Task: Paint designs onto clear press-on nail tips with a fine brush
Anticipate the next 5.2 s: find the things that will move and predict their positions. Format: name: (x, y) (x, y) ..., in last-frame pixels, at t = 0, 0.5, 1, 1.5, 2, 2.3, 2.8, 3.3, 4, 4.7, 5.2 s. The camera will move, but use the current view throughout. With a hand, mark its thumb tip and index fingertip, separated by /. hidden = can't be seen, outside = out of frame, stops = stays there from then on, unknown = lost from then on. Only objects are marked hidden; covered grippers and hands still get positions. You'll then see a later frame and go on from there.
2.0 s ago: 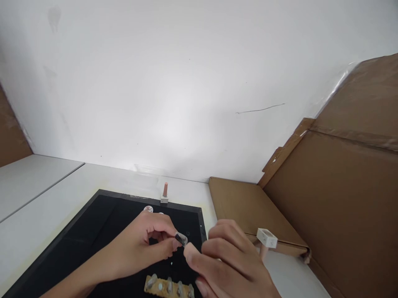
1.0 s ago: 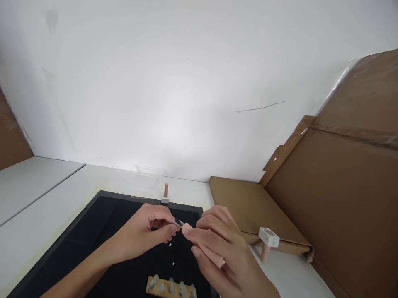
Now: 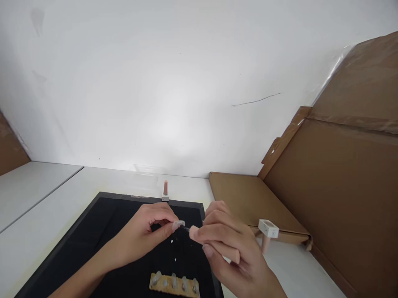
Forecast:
pink-handled nail polish brush: (213, 243) (201, 249) (207, 241) (214, 234) (209, 243) (214, 241) (210, 240) (216, 242) (219, 247) (215, 252) (215, 239)
left hand: (177, 223)/(181, 233) (174, 222)/(180, 231) (174, 223)/(182, 231) (175, 225)/(184, 233) (172, 222)/(181, 233) (173, 222)/(178, 237) (175, 220)/(178, 235) (179, 224)/(179, 239) (180, 225)/(179, 239) (182, 226)/(182, 242) (181, 224)/(182, 236)
right hand: (207, 235)/(194, 241) (198, 240)/(186, 242) (201, 234)/(189, 238) (206, 228)/(194, 233) (204, 236)/(192, 239) (205, 235)/(193, 238) (206, 235)/(195, 242) (208, 236)/(197, 242) (211, 241)/(197, 245) (209, 243)/(195, 252) (207, 234)/(196, 229)

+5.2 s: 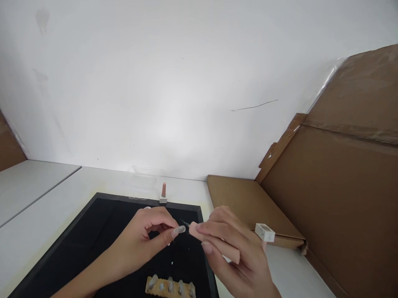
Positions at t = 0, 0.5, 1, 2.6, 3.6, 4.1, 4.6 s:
pink-handled nail polish brush: (213, 242) (202, 260) (203, 265) (207, 257) (213, 257) (215, 257) (206, 262)
clear press-on nail tip on a small stand: (179, 231) (178, 227) (178, 225) (177, 226) (175, 218) (177, 220) (177, 224)
left hand: (179, 227)/(180, 239) (172, 221)/(180, 227) (170, 219)/(179, 224) (172, 220)/(179, 227) (173, 217)/(179, 225) (177, 223)/(179, 236) (175, 227)/(175, 244)
right hand: (205, 237)/(194, 233) (196, 252)/(185, 246) (199, 254)/(188, 252) (202, 253)/(187, 239) unknown

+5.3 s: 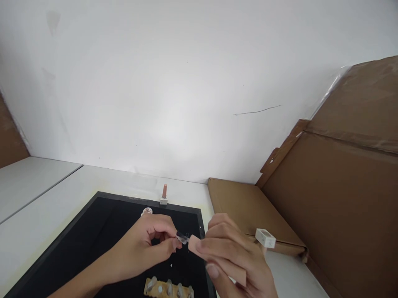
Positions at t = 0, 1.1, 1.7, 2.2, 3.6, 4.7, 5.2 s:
pink-handled nail polish brush: (215, 259) (213, 240) (211, 245) (212, 236) (205, 248) (224, 236) (203, 255)
clear press-on nail tip on a small stand: (182, 238) (180, 232) (178, 227) (174, 219) (175, 223) (174, 229) (176, 231)
left hand: (173, 242)/(178, 255) (181, 235)/(181, 249) (180, 230)/(180, 242) (175, 221)/(177, 233) (172, 221)/(175, 235) (168, 223)/(178, 231) (171, 225)/(178, 234)
right hand: (211, 253)/(196, 256) (204, 232)/(196, 241) (201, 232)/(196, 249) (204, 227)/(196, 236) (202, 238)/(192, 243) (216, 235)/(206, 228) (198, 251)/(186, 248)

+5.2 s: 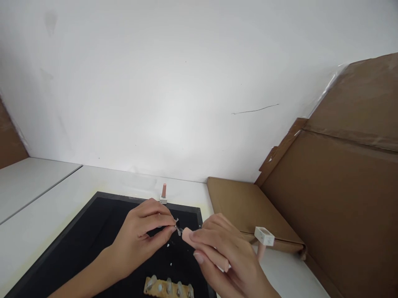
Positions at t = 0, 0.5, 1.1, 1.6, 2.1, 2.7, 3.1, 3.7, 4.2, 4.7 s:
pink-handled nail polish brush: (204, 249) (204, 250) (210, 261) (215, 263) (220, 257) (210, 261) (211, 263) (221, 249) (225, 255) (200, 264)
clear press-on nail tip on a small stand: (177, 227) (177, 227) (176, 227) (174, 225) (176, 231) (177, 239) (176, 239) (174, 234) (165, 255) outside
left hand: (172, 220)/(179, 229) (172, 221)/(178, 231) (171, 221)/(178, 228) (169, 220)/(175, 227) (172, 222)/(177, 232) (172, 224)/(177, 236) (171, 223)/(178, 236) (171, 223)/(175, 232) (165, 248)/(166, 257) outside/(134, 297)
right hand: (199, 246)/(188, 242) (201, 247)/(188, 243) (206, 251)/(194, 256) (208, 254)/(195, 259) (212, 252)/(201, 253) (207, 257)/(194, 255) (205, 256)/(194, 255) (215, 242)/(202, 244) (216, 249)/(210, 253) (195, 258)/(190, 255)

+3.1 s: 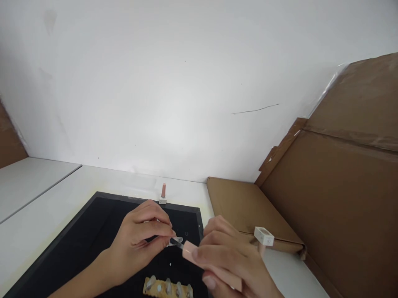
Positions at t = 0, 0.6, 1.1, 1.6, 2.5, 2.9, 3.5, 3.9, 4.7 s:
pink-handled nail polish brush: (210, 266) (220, 251) (224, 257) (199, 264) (186, 280) (186, 282) (185, 282) (185, 283) (185, 285)
clear press-on nail tip on a small stand: (175, 241) (173, 236) (164, 256) outside outside outside stops
yellow nail tip holder strip: (168, 290) (168, 290) (168, 290) (168, 290) outside outside stops
left hand: (170, 225)/(177, 238) (170, 224)/(174, 233) (164, 250)/(165, 258) outside outside outside outside outside outside
right hand: (204, 258)/(193, 257) (214, 244)/(201, 246) (215, 251)/(209, 255) (195, 259)/(190, 256) (179, 281)/(175, 278) (180, 282)/(175, 280) (179, 284)/(174, 282) (179, 283)/(174, 282) (180, 285)/(175, 286)

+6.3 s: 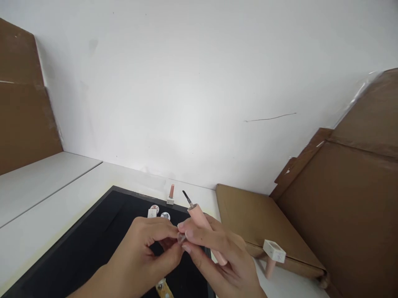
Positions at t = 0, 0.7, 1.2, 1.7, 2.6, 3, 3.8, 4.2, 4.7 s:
pink-handled nail polish brush: (205, 230) (209, 202) (205, 200) (202, 198) (199, 198) (201, 198) (200, 190) (199, 188) (199, 185)
clear press-on nail tip on a small stand: (182, 238) (186, 206) (186, 207) (183, 204) (182, 204) (181, 201) (178, 201) (183, 196) (189, 192)
left hand: (184, 236)/(191, 256) (182, 207)/(192, 215) (179, 208)/(190, 215) (183, 200)/(184, 210) (183, 202)/(185, 208) (179, 192)/(188, 205) (179, 196)/(183, 199) (180, 189)/(190, 198) (178, 193)/(181, 190)
right hand: (189, 243)/(183, 238) (191, 211)/(191, 202) (190, 209)/(188, 204) (188, 210)/(184, 199) (187, 209)/(183, 199) (188, 208)/(185, 199) (186, 204)/(183, 191) (186, 199)/(185, 192) (187, 190)/(187, 184)

